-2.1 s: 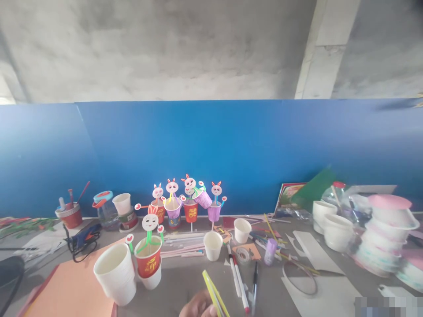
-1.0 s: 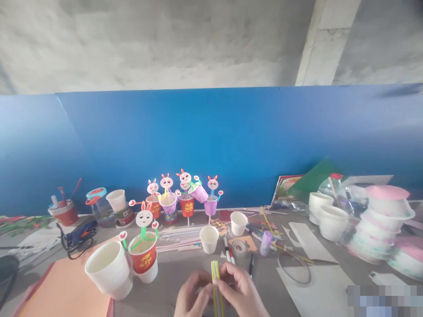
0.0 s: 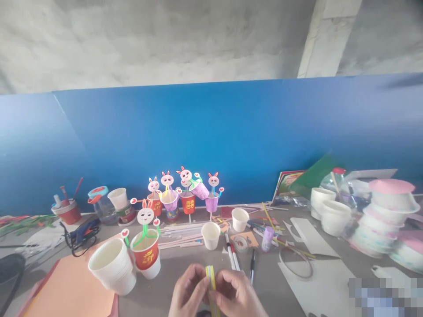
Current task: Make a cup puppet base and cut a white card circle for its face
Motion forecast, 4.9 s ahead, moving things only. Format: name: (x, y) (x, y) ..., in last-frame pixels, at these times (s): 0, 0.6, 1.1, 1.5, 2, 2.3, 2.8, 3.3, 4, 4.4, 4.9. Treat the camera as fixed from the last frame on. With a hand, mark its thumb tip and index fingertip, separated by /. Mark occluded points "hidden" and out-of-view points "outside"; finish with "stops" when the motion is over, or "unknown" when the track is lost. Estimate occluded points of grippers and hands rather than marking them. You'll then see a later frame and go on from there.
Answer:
bunch of yellow straws: (213, 291) (212, 296) (214, 304) (209, 299) (207, 293) (206, 287) (206, 290) (206, 290) (208, 282) (205, 285) (217, 292)
left hand: (210, 276)/(207, 288) (207, 277)/(206, 281) (209, 278)/(209, 282) (202, 270)/(201, 275) (206, 273)/(208, 276) (206, 272)/(208, 277) (207, 273)/(209, 276) (208, 275)/(208, 278) (209, 275)/(210, 277) (205, 268)/(201, 261) (211, 249)/(201, 226)
right hand: (208, 294)/(222, 299) (209, 294)/(225, 306) (210, 288)/(224, 304) (206, 292)/(217, 302) (205, 292)/(216, 297) (204, 295)/(214, 300) (206, 287)/(217, 302) (206, 292)/(218, 300) (204, 294)/(213, 297) (241, 244)/(245, 255) (234, 252)/(238, 261)

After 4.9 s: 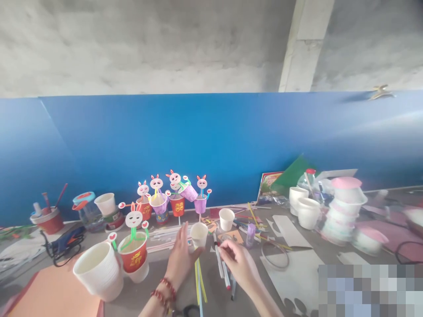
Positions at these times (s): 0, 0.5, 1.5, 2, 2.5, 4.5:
white paper cup: (199, 236) (203, 251) (192, 275) (202, 284) (164, 289) (171, 302)
left hand: (198, 248)/(189, 226) (198, 260)/(198, 235) (185, 261)/(201, 263) (206, 306)/(201, 263) (165, 279)/(164, 259) (159, 292)/(176, 260)
right hand: (219, 248)/(222, 256) (217, 261)/(210, 240) unknown

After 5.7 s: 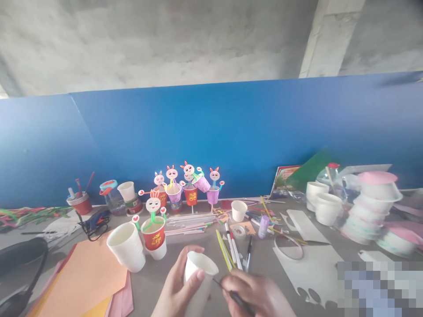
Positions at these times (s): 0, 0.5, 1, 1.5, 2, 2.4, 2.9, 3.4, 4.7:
white paper cup: (198, 282) (198, 276) (197, 289) (197, 292) (196, 292) (196, 294) (197, 295) (197, 294) (188, 282)
black-handled scissors: (235, 297) (234, 279) (230, 304) (223, 305) (231, 298) (232, 299) (232, 284) (229, 278) (229, 295)
left hand: (202, 265)/(202, 254) (199, 272)/(196, 249) (195, 263)/(198, 257) (201, 262)/(203, 265) (195, 258)/(201, 261) (196, 259)/(202, 262) (197, 264)/(197, 259) (200, 269)/(195, 257) (191, 300)/(174, 254)
right hand: (226, 295)/(233, 309) (219, 281)/(224, 299) (226, 295)/(227, 305) (236, 286)/(222, 284) (240, 289)/(235, 298) (244, 292)/(228, 280) (239, 285)/(240, 303) (234, 284)/(239, 303) (218, 294)/(215, 309)

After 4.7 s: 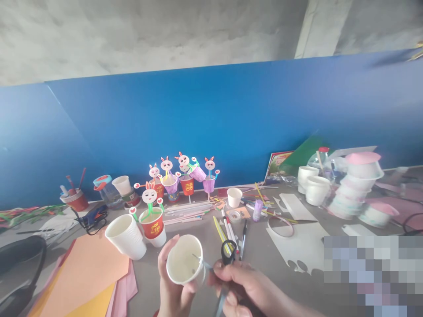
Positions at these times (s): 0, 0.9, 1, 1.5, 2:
white paper cup: (186, 263) (190, 269) (190, 271) (202, 274) (204, 274)
black-handled scissors: (225, 271) (233, 267) (235, 269) (245, 269) hidden
left hand: (190, 278)/(172, 240) (177, 251)/(188, 234) (180, 260)/(189, 237) (184, 263)/(207, 244) (194, 270)/(203, 242)
right hand: (215, 270)/(212, 283) (214, 270)/(220, 285) (215, 276)/(223, 288) (230, 273)/(231, 280) unknown

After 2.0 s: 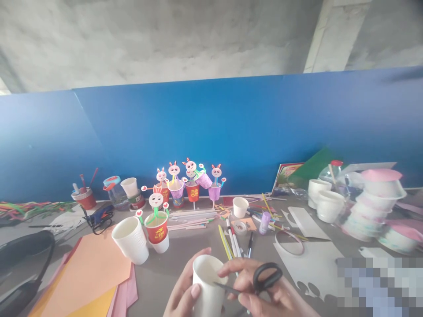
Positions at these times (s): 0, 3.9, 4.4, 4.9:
white paper cup: (208, 286) (199, 288) (205, 279) (197, 267)
black-handled scissors: hidden hidden (228, 301) (232, 288)
left hand: (199, 281)/(208, 252) (203, 283)/(201, 290) (202, 277)/(205, 280) (197, 275)/(203, 277)

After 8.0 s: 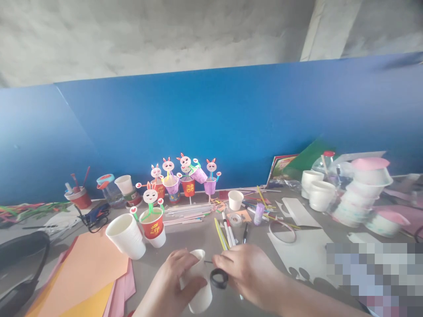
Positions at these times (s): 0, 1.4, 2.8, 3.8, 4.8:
white paper cup: (197, 281) (196, 267) (202, 287) (198, 256) (197, 258)
black-handled scissors: (219, 274) (226, 268) (227, 290) (229, 278) (228, 279)
left hand: (199, 278)/(201, 262) (198, 271)/(203, 277) (198, 280)/(201, 269) (194, 273)/(201, 279) (194, 272)/(202, 284)
right hand: (224, 268)/(221, 272) (216, 272)/(222, 294) (240, 287)/(235, 297) (217, 274)/(215, 300) (211, 277)/(214, 299)

